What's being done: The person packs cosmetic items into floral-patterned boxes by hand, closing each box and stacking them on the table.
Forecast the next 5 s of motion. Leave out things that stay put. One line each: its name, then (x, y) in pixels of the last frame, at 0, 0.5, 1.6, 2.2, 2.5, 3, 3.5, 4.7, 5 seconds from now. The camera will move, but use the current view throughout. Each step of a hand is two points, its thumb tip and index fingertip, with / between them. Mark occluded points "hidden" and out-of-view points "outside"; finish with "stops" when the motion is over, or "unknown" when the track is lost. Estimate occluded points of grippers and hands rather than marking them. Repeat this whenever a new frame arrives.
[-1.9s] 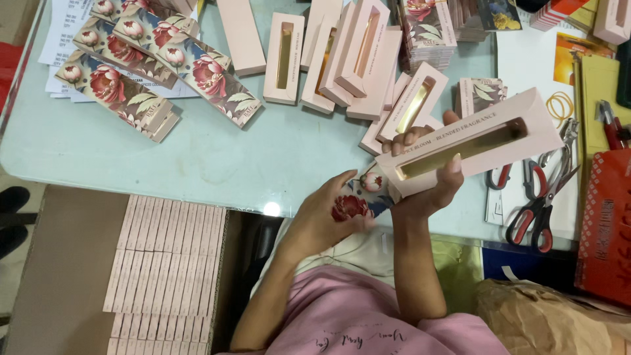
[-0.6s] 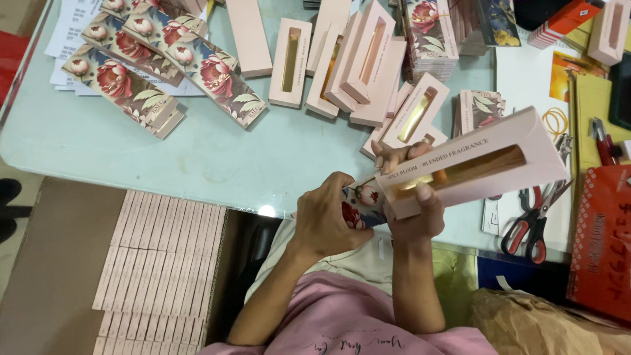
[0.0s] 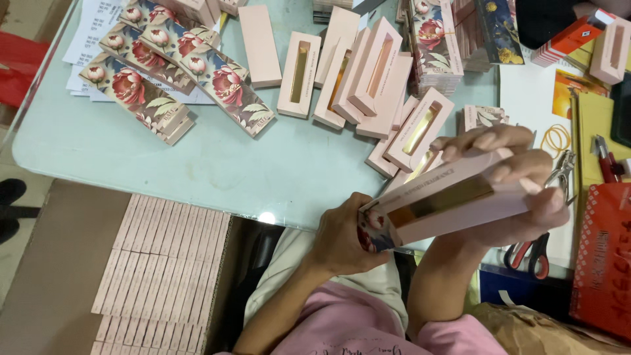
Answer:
floral box sleeve: (377, 229) (362, 192) (347, 171) (313, 151) (127, 56) (147, 72) (148, 78) stops
pink window box with gold vial: (449, 200) (395, 176) (363, 171) hidden hidden hidden hidden hidden hidden
floral box sleeve: (484, 117) (484, 117) (484, 117) (484, 117) (484, 117) (484, 117) (566, 131) (355, 220) (362, 217)
left hand: (388, 251)/(374, 211) (389, 205)/(355, 171) (341, 157)/(361, 155) (306, 166)/(306, 163) (161, 78)/(97, 67) (169, 100)/(130, 86) (204, 109)/(169, 85) (342, 228)/(366, 223) (370, 233)/(372, 231)
right hand: (553, 188)/(494, 175) (424, 187)/(407, 138) (378, 169)/(372, 136) (423, 183)/(414, 154) (456, 189)/(472, 174) (507, 175)/(528, 161) (488, 171)/(545, 160) (387, 219)/(374, 178) (376, 216)/(375, 199)

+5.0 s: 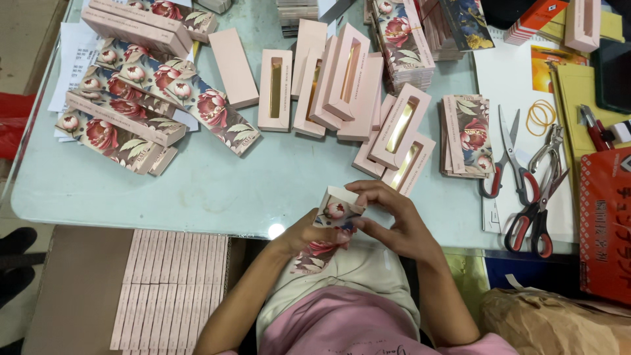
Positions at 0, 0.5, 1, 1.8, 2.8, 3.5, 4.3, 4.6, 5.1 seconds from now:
floral box sleeve: (326, 231) (304, 202) (297, 204) (323, 210) (284, 206) (332, 250) (358, 227) stops
pink window box with gold vial: (399, 126) (399, 126) (400, 126) (343, 151) (364, 164) (419, 166) (453, 179) (458, 178) (457, 175)
left hand: (353, 239)/(357, 237) (322, 190)/(316, 179) (305, 194)/(299, 189) (332, 206)/(329, 194) (287, 192)/(289, 169) (356, 260)/(353, 238) (375, 252)/(348, 212) stops
right hand: (357, 222)/(354, 205) (309, 245)/(311, 240) (379, 161)/(393, 134) (358, 210)/(347, 201) (398, 179)/(349, 177) (397, 193)/(383, 153) (435, 197)/(410, 166) (432, 196)/(411, 167) (420, 200)/(404, 168)

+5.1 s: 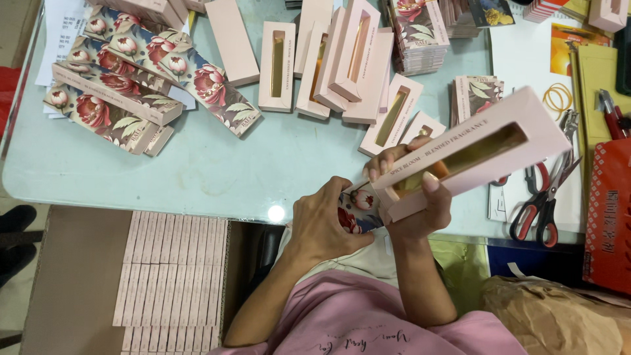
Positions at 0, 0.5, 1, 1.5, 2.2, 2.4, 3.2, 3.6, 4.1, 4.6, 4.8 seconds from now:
floral box sleeve: (359, 209) (374, 193) (354, 212) (352, 172) (355, 163) (345, 159) (343, 160) (219, 155) (202, 152) stops
pink window box with gold vial: (467, 155) (467, 131) (435, 201) (379, 155) (358, 150) (346, 148) (345, 150) hidden hidden hidden hidden
floral box sleeve: (480, 97) (480, 97) (480, 97) (480, 97) (480, 97) (480, 97) (480, 97) (480, 97) (549, 127) outside (454, 338)
left hand: (378, 229)/(349, 191) (377, 219)/(359, 175) (361, 225)/(344, 197) (372, 187)/(338, 150) (329, 129)/(346, 139) (323, 126)/(350, 131) (334, 162)/(336, 150) (212, 161)/(191, 152) (203, 168)/(176, 161) (207, 195)/(185, 189) (286, 186)/(342, 189)
right hand: (430, 180)/(414, 145) (454, 170)/(437, 108) (534, 207)/(502, 193) (408, 166)/(383, 103) (378, 146)/(372, 106) (369, 145)/(365, 103) (360, 149)/(357, 114) (442, 144)/(457, 125) (461, 151)/(511, 138) (492, 175)/(533, 125) (435, 299)/(390, 239)

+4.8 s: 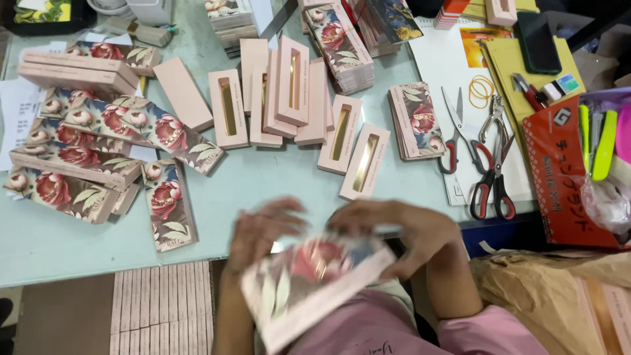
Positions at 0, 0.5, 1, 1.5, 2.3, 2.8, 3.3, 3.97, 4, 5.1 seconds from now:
floral box sleeve: (315, 284) (292, 255) (309, 243) (290, 213) (341, 224) (335, 225) (306, 218) (322, 243) (322, 244) (338, 216)
pink window box with gold vial: (366, 163) (366, 163) (366, 163) (366, 163) (370, 163) (403, 156) (369, 182) (388, 141) (388, 142) (416, 146)
left hand: (239, 212)/(297, 205) (297, 255)/(324, 248) (334, 257)/(337, 231) (307, 200)/(298, 202) (351, 214)/(347, 199) (347, 226)/(348, 211) (304, 192)/(311, 194) (340, 249)/(330, 235) (339, 250)/(329, 236) (353, 241)/(321, 210)
right hand: (384, 283)/(336, 238) (330, 224)/(298, 187) (321, 217)/(326, 216) (299, 238)/(306, 248) (364, 194)/(373, 184) (423, 185)/(430, 169) (398, 231)/(396, 134) (390, 149)/(369, 108) (390, 149)/(369, 109) (413, 157)/(385, 125)

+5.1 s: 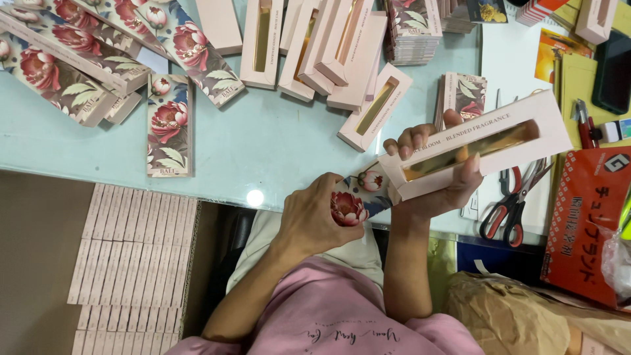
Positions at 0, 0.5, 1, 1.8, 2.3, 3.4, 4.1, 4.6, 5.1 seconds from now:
floral box sleeve: (361, 195) (358, 199) (365, 196) (369, 198) (367, 195) (372, 171) (336, 168) (336, 161) (252, 129)
pink window box with gold vial: (473, 146) (475, 147) (484, 144) (489, 155) (473, 131) (393, 157) (336, 160) (336, 154) (245, 88)
left hand: (371, 227)/(343, 183) (368, 227)/(339, 185) (366, 223)/(345, 179) (367, 228)/(342, 184) (367, 224)/(341, 181) (375, 195)/(350, 147) (315, 139)/(344, 144) (316, 140)/(342, 133) (248, 114)/(246, 110)
right hand: (474, 159)/(451, 112) (466, 158)/(445, 111) (501, 192)/(437, 123) (489, 185)/(443, 140) (452, 161)/(416, 132) (444, 178)/(406, 128) (365, 151)/(361, 118) (361, 157)/(354, 118) (382, 145)/(387, 124)

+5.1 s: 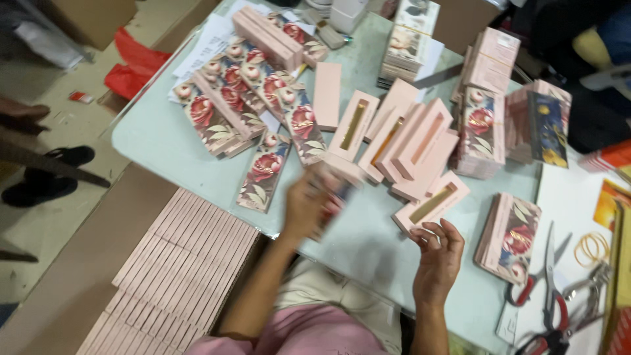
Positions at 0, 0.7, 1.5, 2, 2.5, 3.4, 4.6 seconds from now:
floral box sleeve: (331, 195) (278, 165) (274, 174) stops
floral box sleeve: (513, 238) (522, 236) (391, 220) (374, 218) (371, 205) (404, 251) (408, 278)
pink window box with gold vial: (432, 203) (432, 203) (432, 203) (432, 203) (432, 203) (433, 261) (517, 237)
left hand: (336, 185)/(333, 180) (285, 164)/(258, 135) (388, 241)/(388, 200) (373, 215)/(359, 203) (368, 208)/(363, 195) (398, 247)/(394, 247) (403, 291)/(398, 270)
right hand: (435, 241)/(444, 225) (479, 252)/(530, 252) (353, 266)/(390, 216) (366, 248)/(372, 274) (393, 231)/(408, 208) (447, 288)/(457, 281) (548, 254)/(515, 204)

